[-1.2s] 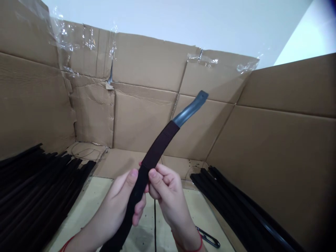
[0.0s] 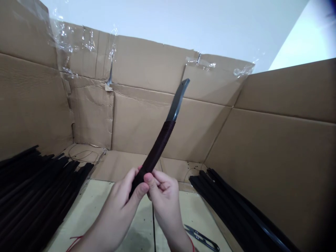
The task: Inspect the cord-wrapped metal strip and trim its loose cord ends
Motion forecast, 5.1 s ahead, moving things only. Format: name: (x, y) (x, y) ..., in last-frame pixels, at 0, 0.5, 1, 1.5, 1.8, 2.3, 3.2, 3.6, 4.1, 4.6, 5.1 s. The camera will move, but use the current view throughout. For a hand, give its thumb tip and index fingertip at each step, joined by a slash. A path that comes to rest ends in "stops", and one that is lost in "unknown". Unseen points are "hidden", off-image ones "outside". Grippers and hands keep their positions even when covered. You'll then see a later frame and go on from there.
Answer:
cord-wrapped curved metal strip: (154, 157) (163, 156) (160, 155) (149, 160) (147, 162) (151, 161) (146, 156) (143, 156) (146, 158) (149, 169) (154, 162)
dark brown cord: (154, 224) (157, 233) (156, 229) (149, 238) (153, 230) (154, 233) (156, 243) (159, 236) (156, 229) (154, 229) (159, 223)
left hand: (150, 180)/(143, 181) (138, 170)/(148, 203) (147, 181)/(142, 185) (132, 173)/(135, 210) (144, 176)/(139, 186) (132, 166)/(138, 198) (138, 173)/(135, 197) (136, 174)/(139, 204) (137, 169)/(135, 208) (140, 172)/(144, 209) (139, 166)/(146, 190)
right hand: (146, 171)/(139, 176) (144, 177)/(144, 201) (145, 174)/(135, 175) (140, 190)/(130, 210) (143, 176)/(135, 182) (139, 181)/(140, 199) (133, 190)/(129, 191) (147, 178)/(142, 179) (146, 178)/(138, 175) (144, 179)/(133, 178) (150, 168)/(150, 185)

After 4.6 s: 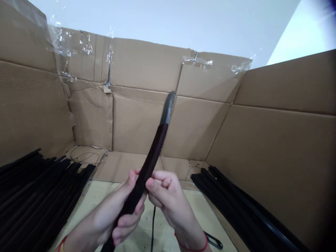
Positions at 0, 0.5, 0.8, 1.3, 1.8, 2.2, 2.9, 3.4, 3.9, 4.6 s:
cord-wrapped curved metal strip: (148, 167) (152, 161) (162, 157) (150, 148) (146, 158) (151, 159) (154, 154) (148, 160) (150, 156) (148, 159)
dark brown cord: (153, 225) (158, 220) (155, 222) (157, 231) (156, 219) (159, 229) (163, 238) (166, 243) (157, 224) (160, 229)
left hand: (139, 170)/(144, 207) (138, 165)/(145, 189) (140, 171)/(149, 206) (140, 169)/(140, 195) (152, 180)/(151, 184) (144, 176)/(142, 203) (139, 169)/(146, 202) (140, 175)/(143, 213) (140, 177)/(142, 220) (135, 170)/(134, 204)
right hand: (142, 177)/(132, 177) (148, 166)/(149, 183) (148, 175)/(136, 177) (146, 169)/(142, 183) (144, 172)/(140, 179) (144, 174)/(140, 188) (144, 171)/(139, 178) (148, 175)/(147, 191) (149, 182)/(136, 178) (140, 178)/(132, 182)

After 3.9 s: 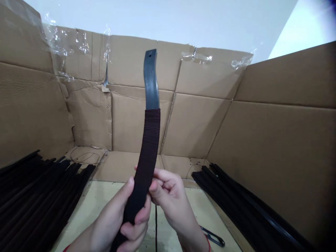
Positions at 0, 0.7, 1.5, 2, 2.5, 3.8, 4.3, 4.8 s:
cord-wrapped curved metal strip: (148, 155) (146, 158) (154, 158) (156, 154) (142, 153) (130, 148) (139, 167) (137, 165)
black thread snips: (212, 236) (212, 236) (212, 236) (212, 236) (212, 236) (212, 236) (200, 233) outside
dark brown cord: (156, 225) (159, 230) (161, 241) (160, 237) (160, 240) (150, 248) outside outside
left hand: (138, 177)/(141, 221) (133, 169)/(133, 204) (141, 174)/(145, 193) (140, 181)/(135, 227) (130, 174)/(148, 168) (131, 168)/(135, 173) (137, 194)/(141, 200) (135, 198)/(140, 203)
right hand: (147, 182)/(134, 177) (138, 178)/(131, 181) (144, 173)/(146, 191) (140, 193)/(139, 186) (140, 181)/(143, 185) (152, 196)/(149, 198) (202, 234)/(204, 235) (166, 248)/(165, 224)

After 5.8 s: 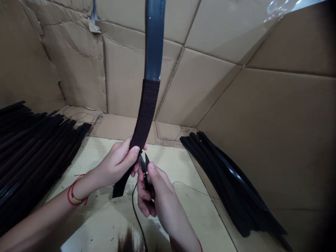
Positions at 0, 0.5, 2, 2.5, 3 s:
black thread snips: (148, 175) (151, 172) (157, 180) (154, 181) (154, 182)
dark brown cord: (133, 203) (137, 204) (136, 208) (137, 211) (137, 212)
left hand: (140, 146)/(145, 149) (141, 151)/(149, 145) (141, 151)/(147, 135) (139, 153)/(148, 135) (139, 153)/(148, 135)
right hand: (149, 158)/(138, 177) (152, 154)/(145, 173) (148, 170)/(147, 170) (146, 171)/(155, 164) (147, 171)/(157, 164)

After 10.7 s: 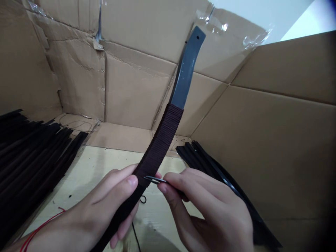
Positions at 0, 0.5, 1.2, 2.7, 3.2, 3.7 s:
cord-wrapped curved metal strip: (157, 150) (156, 150) (155, 147) (148, 146) (141, 140) (149, 149)
black thread snips: (165, 183) (158, 178) (159, 177) (155, 190) (151, 189) (155, 185)
dark brown cord: (134, 230) (133, 219) (134, 219) (137, 231) (135, 228) (137, 232)
left hand: (134, 174)/(152, 175) (139, 170)/(145, 193) (135, 171)/(149, 175) (132, 160)/(149, 163) (126, 159)/(145, 160) (140, 155)/(151, 168)
right hand: (163, 185)/(162, 183) (163, 177)/(159, 184) (161, 176)/(160, 180) (148, 178)/(147, 185) (147, 179)/(145, 188) (149, 178)/(149, 183)

